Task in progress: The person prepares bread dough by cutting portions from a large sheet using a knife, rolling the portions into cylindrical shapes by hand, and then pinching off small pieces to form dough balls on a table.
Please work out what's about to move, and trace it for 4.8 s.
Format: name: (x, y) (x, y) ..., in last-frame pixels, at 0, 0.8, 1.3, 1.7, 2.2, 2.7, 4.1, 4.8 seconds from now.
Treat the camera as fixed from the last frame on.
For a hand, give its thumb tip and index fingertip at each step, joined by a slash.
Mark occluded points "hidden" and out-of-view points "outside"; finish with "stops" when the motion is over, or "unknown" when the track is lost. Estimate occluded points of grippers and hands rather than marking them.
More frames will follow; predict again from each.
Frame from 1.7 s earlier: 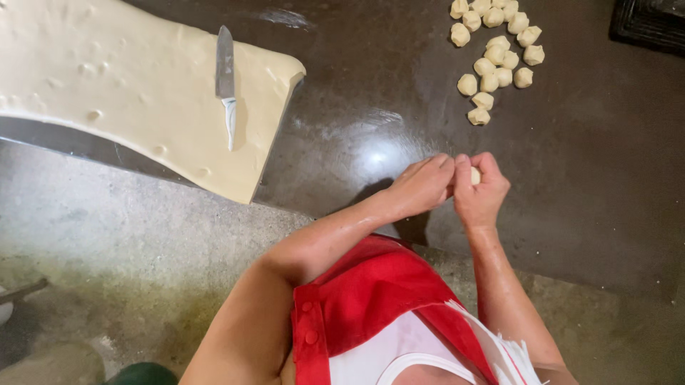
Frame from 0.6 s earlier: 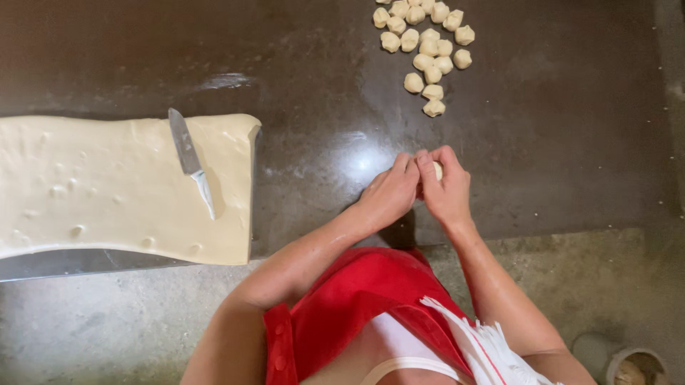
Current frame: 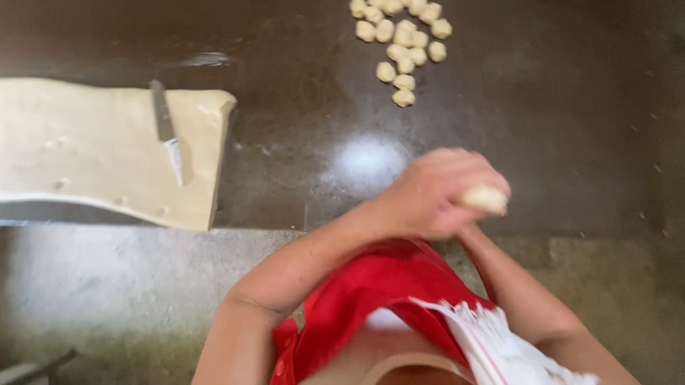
small dough piece: (485, 199) (325, 223) (178, 334) (125, 364) (49, 327) (26, 303) outside outside
left hand: (458, 217)/(477, 204) (313, 237)/(305, 222) (177, 351)/(153, 338) (144, 374)/(141, 368) outside outside outside outside
right hand: (430, 158)/(440, 158) (303, 218)/(310, 223) (155, 335)/(173, 331) outside/(113, 375) (117, 289)/(126, 289) (6, 304)/(12, 303) outside outside

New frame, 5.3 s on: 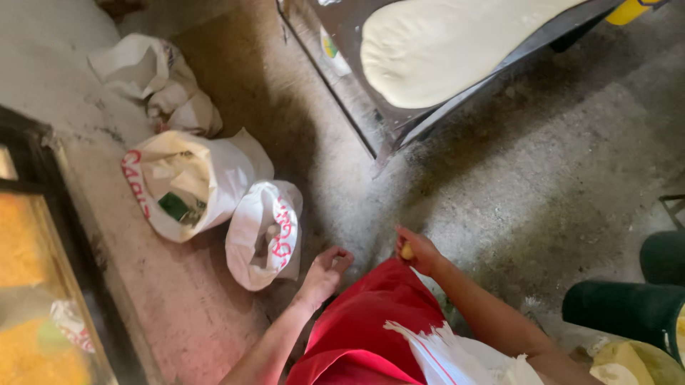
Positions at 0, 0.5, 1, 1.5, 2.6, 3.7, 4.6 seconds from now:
small dough piece: (407, 251) (427, 250) (444, 249) hidden hidden hidden hidden
left hand: (351, 258)/(352, 261) (383, 228)/(381, 232) (434, 186)/(431, 190) (494, 137)/(494, 143) outside outside outside
right hand: (399, 229)/(402, 245) (431, 254)/(429, 269) (457, 212)/(458, 215) (614, 100)/(616, 103) outside outside outside

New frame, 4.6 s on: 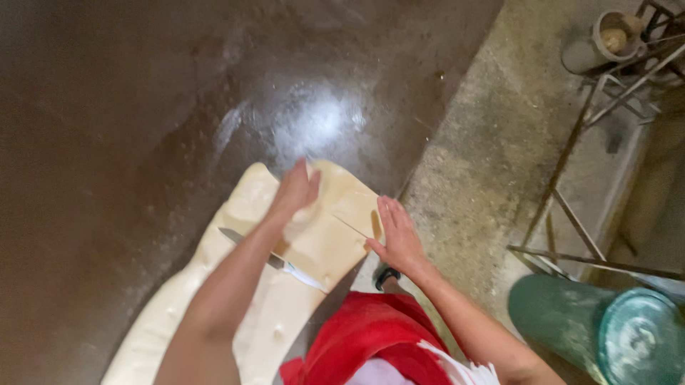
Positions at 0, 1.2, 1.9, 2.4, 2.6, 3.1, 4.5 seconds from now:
long dough strip: (348, 198) (403, 37) (386, 19) (374, 2) (378, 2) (373, 25) (398, 26)
left hand: (318, 171)/(305, 158) (425, 49)/(412, 22) (407, 19)/outside outside outside outside outside
right hand: (369, 240)/(380, 198) (439, 34)/outside (422, 7)/outside outside outside outside outside

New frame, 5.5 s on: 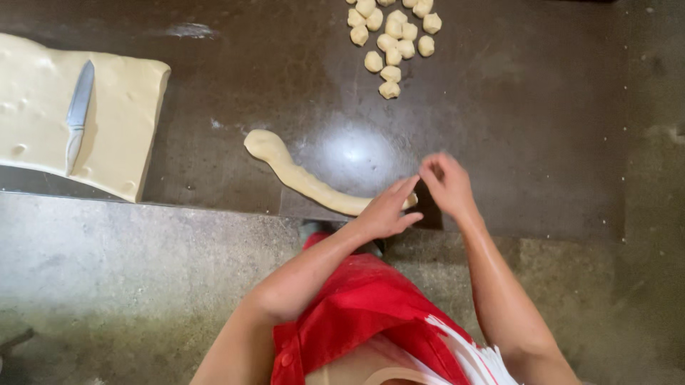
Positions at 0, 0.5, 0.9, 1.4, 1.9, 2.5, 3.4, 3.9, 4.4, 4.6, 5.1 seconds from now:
long dough strip: (319, 192) (340, 156) stops
empty dark baking tray: hidden hidden hidden hidden (595, 31) (571, 77) (589, 146) (226, 242) (212, 311) (71, 363) (318, 292)
left hand: (418, 217)/(414, 178) (444, 192)/(449, 165) (529, 63)/(526, 52) (536, 12)/(538, 20) outside/(568, 2) (525, 61)/(523, 72) (530, 171)/(528, 165) (259, 342)/(268, 331) outside/(221, 381) outside (281, 352)/(286, 345)
right hand: (425, 171)/(428, 167) (537, 198)/(537, 195) (596, 89)/(591, 90) (572, 39)/(566, 37) (593, 29)/(586, 34) (579, 144)/(578, 146) (633, 187)/(614, 189) (330, 170)/(321, 161) (232, 227)/(238, 220) (94, 209)/(94, 204) (330, 238)/(331, 231)

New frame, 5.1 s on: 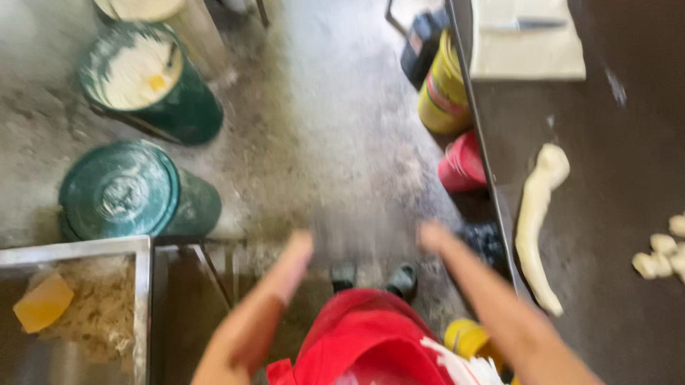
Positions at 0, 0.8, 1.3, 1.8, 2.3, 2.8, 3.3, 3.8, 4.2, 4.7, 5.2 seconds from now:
empty dark baking tray: (364, 233) (370, 270) (418, 90) (367, 90) (349, 245) (311, 40) (355, 298) (337, 65) (357, 254) (347, 79) (362, 145)
left hand: (301, 209)/(303, 212) (318, 235)/(318, 237) (323, 115)/(318, 101) (286, 119)/(281, 108) (290, 215)/(287, 214) (199, 58)/(186, 35) (305, 243)/(305, 245) (258, 111)/(241, 97) (309, 229)/(306, 231) (268, 124)/(255, 112) (296, 167)/(296, 167)
right hand: (421, 235)/(425, 234) (425, 251)/(426, 251) (453, 164)/(457, 167) (451, 124)/(449, 128) (397, 227)/(402, 230) (481, 26)/(472, 25) (414, 264)/(412, 261) (435, 96)/(433, 93) (405, 240)/(409, 243) (436, 98)/(433, 94) (437, 172)/(438, 170)

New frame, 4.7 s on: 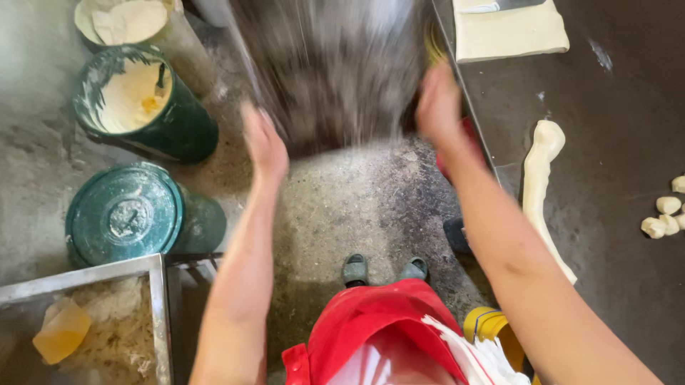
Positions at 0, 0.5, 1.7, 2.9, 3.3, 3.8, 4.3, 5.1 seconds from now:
long dough strip: (534, 203) (534, 203) (534, 203) (534, 203) (534, 203) (534, 203) (534, 203) (592, 262)
empty dark baking tray: (340, 64) (358, 134) (363, 83) (357, 221) (407, 57) (577, 248) outside outside
left hand: (260, 115)/(245, 104) (291, 160)/(291, 160) (301, 141)/(301, 143) (310, 224)/(309, 230) (292, 75)/(285, 57) (442, 242)/(445, 248) (410, 348)/(411, 339) (509, 220)/(543, 213)
right hand: (433, 81)/(430, 77) (436, 158)/(436, 156) (436, 124)/(445, 114) (412, 227)/(414, 223) (487, 127)/(456, 106) (541, 336)/(541, 306) outside outside

